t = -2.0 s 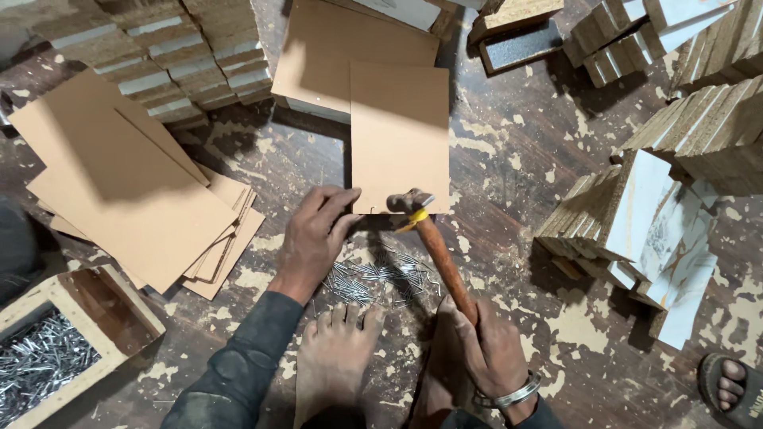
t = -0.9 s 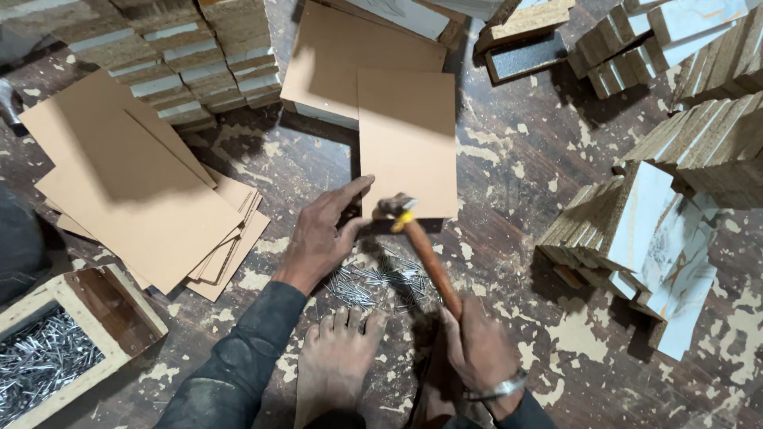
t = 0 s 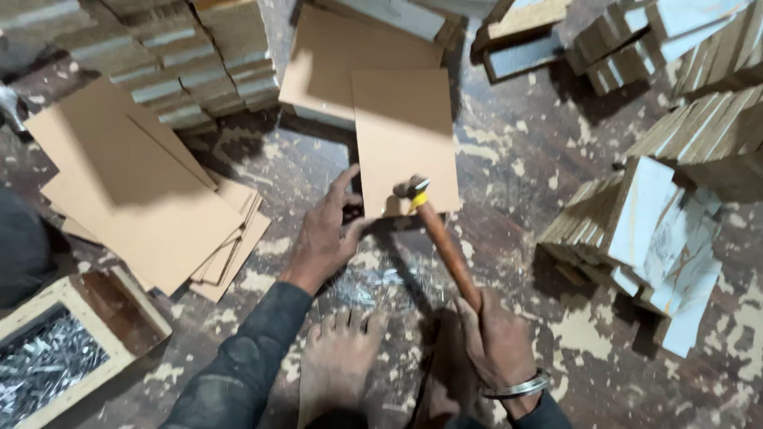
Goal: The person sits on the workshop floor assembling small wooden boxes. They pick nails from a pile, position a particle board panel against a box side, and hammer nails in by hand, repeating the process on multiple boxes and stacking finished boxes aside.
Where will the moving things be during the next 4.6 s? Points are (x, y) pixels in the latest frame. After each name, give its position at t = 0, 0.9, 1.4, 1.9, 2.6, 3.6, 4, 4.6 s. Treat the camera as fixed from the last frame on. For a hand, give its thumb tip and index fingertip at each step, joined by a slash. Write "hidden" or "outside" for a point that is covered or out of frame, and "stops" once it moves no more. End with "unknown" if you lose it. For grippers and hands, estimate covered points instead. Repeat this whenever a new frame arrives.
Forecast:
wooden-handled hammer: (445, 244) (513, 274) (537, 253) stops
tan panel of partly built box: (405, 142) (412, 150) (472, 288) (512, 254) (482, 184) (472, 171) (478, 169) (481, 175)
short marble-laminate particle board piece: (641, 212) (641, 212) (641, 212) (641, 212) (643, 212) (446, 249) stops
left hand: (367, 223)/(353, 166) (381, 224)/(373, 208) (415, 282)/(427, 266) (435, 260)/(431, 245) (443, 222)/(447, 214) (423, 224)/(422, 210) (417, 208)/(419, 208) (429, 240)/(424, 216)
right hand: (461, 306)/(469, 304) (507, 318)/(525, 306) (507, 289)/(543, 237) (490, 307)/(485, 293) (619, 250)/(696, 239) (507, 264)/(506, 253) (508, 260)/(511, 251) (487, 267)/(514, 247)

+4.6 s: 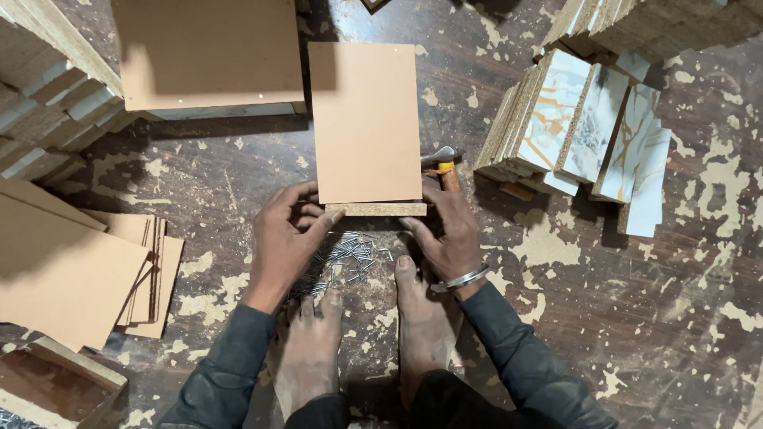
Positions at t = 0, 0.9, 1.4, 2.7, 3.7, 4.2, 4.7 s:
wooden-handled hammer: (451, 185) (451, 185) (451, 185) (456, 223) (482, 273) (493, 263) (482, 266)
left hand: (332, 212)/(321, 187) (300, 217)/(312, 207) (304, 228)/(307, 222) (338, 262)/(336, 250) (372, 265)/(381, 250) (395, 231)/(394, 218) (394, 191)/(395, 190)
right hand: (406, 218)/(426, 188) (416, 211)/(428, 209) (416, 211)/(424, 205) (458, 261)/(476, 241) (482, 324)/(475, 322) (491, 326)/(489, 318) (479, 327)/(482, 318)

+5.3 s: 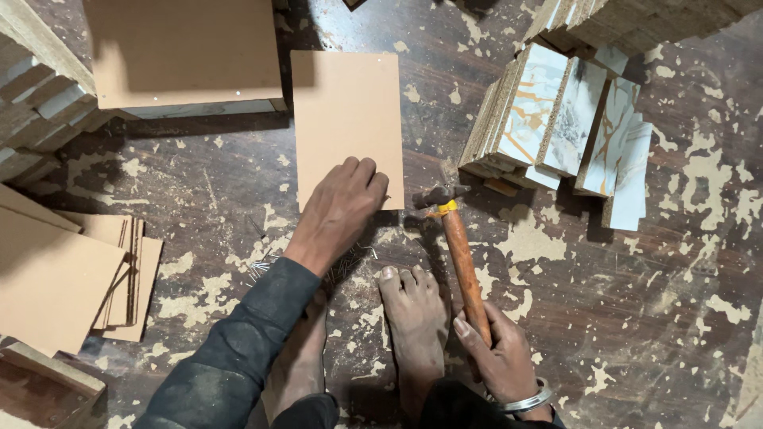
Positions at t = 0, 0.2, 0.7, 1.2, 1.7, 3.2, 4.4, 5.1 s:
wooden-handled hammer: (463, 262) (460, 262) (455, 261) (462, 258) (450, 257) (460, 205) (460, 205) (468, 258)
left hand: (369, 188)/(370, 187) (367, 188)/(365, 190) (364, 194)/(367, 195) (378, 207)/(381, 194) (381, 210)/(385, 197) (304, 215)/(310, 195) (289, 215)/(312, 191) (290, 215)/(312, 193)
right hand: (458, 322)/(461, 313) (456, 324)/(461, 313) (453, 324)/(458, 308) (457, 325)/(463, 309) (463, 319)/(469, 301) (407, 222)/(415, 200) (401, 212)/(406, 201) (463, 292)/(493, 267)

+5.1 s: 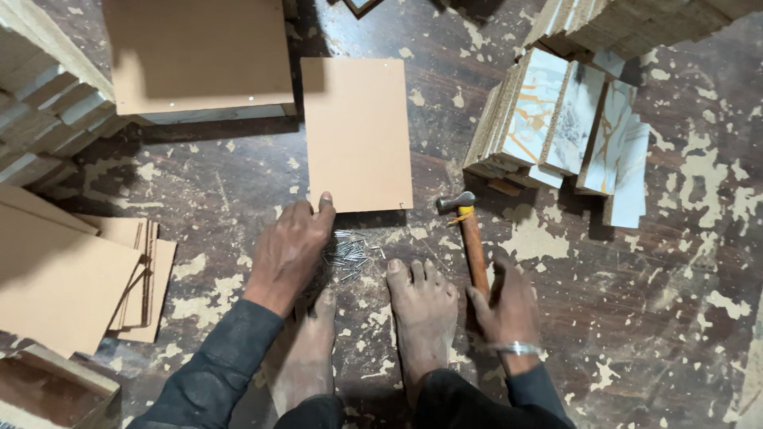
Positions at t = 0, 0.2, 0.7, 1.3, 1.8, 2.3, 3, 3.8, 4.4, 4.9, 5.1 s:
wooden-handled hammer: (475, 256) (479, 281) (457, 258) (444, 254) (486, 237) (459, 251) (447, 285) (437, 271) (422, 259) (393, 250) (387, 252)
left hand: (302, 215)/(323, 193) (303, 215)/(324, 193) (304, 219)/(323, 193) (307, 214)/(321, 192) (305, 216)/(320, 194) (305, 216)/(322, 195) (322, 266)/(323, 256) (294, 268)/(302, 249) (318, 234)/(317, 226) (314, 215)/(311, 205) (309, 215)/(308, 205)
right hand: (471, 289)/(499, 264) (474, 314)/(474, 308) (472, 315)/(473, 300) (463, 307)/(466, 286) (484, 298)/(487, 294) (475, 306)/(484, 298) (458, 332)/(462, 322) (453, 321)/(454, 305) (432, 317)/(439, 297) (420, 303)/(426, 279) (418, 305)/(422, 282)

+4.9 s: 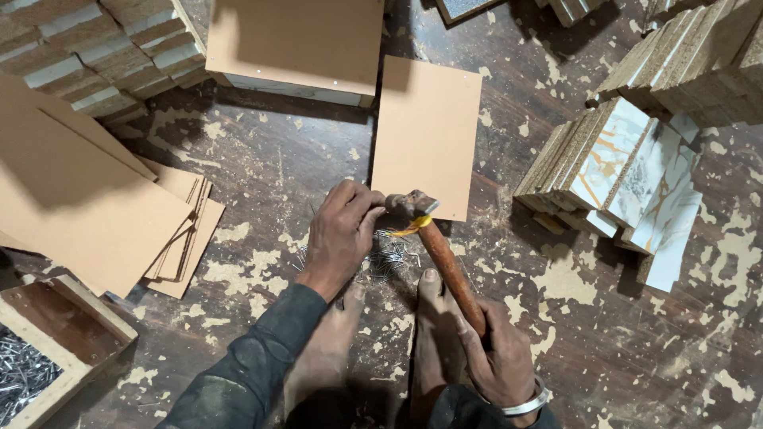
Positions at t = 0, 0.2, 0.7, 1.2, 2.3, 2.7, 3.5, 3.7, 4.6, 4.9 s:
wooden-handled hammer: (446, 262) (437, 263) (455, 261) (434, 258) (462, 269) (444, 264) (535, 286) (552, 300) (572, 289) (572, 289)
tan panel of partly built box: (426, 138) (426, 138) (426, 138) (426, 137) (425, 142) (425, 143) (438, 133) (454, 137) (428, 134) (425, 162)
long marble-laminate particle board piece: (663, 199) (663, 199) (663, 199) (663, 199) (663, 199) (663, 199) (663, 199) (663, 199) (631, 318) (477, 281)
left hand: (379, 210)/(380, 200) (375, 209)/(377, 199) (378, 211)/(378, 199) (370, 214)/(372, 188) (359, 217)/(361, 190) (362, 215)/(362, 193) (408, 214)/(397, 191) (411, 198)/(409, 179) (397, 200)/(408, 143) (367, 191)/(372, 148)
right hand: (463, 321)/(473, 298) (461, 321)/(469, 300) (471, 315)/(481, 297) (464, 320)/(470, 296) (472, 317)/(479, 298) (456, 295)/(466, 287) (507, 336)/(503, 346) (540, 337)/(545, 333) (663, 375)/(639, 358) (530, 323)/(523, 312)

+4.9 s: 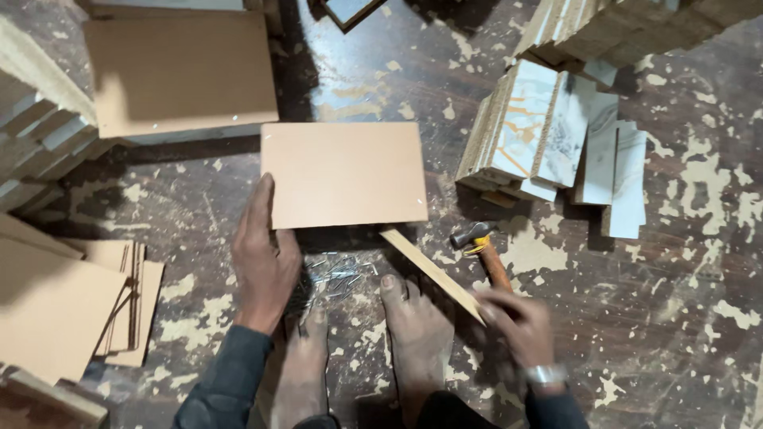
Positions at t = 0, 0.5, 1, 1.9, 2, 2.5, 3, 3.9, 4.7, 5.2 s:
tan panel of partly built box: (343, 174) (357, 169) (355, 163) (359, 171) (360, 170) (361, 168) (362, 157) (362, 158) (353, 164) (356, 166)
long marble-laminate particle board piece: (434, 276) (374, 233) (362, 227) (366, 229) (369, 228) (365, 224) (359, 213) (359, 216) (353, 221) (355, 223)
left hand: (284, 219)/(272, 177) (290, 225)/(295, 174) (310, 236)/(297, 181) (308, 233)/(298, 190) (310, 232)/(299, 191) (309, 230)/(300, 190) (303, 212)/(282, 166) (311, 216)/(284, 189) (292, 230)/(295, 194) (288, 235)/(298, 204)
right hand: (491, 307)/(484, 297) (430, 238)/(432, 235) (423, 225)/(431, 223) (427, 203)/(427, 203) (430, 204)/(431, 201) (434, 204)/(436, 199) (416, 218)/(433, 198) (420, 218)/(429, 196) (410, 225)/(420, 198) (414, 223)/(418, 204)

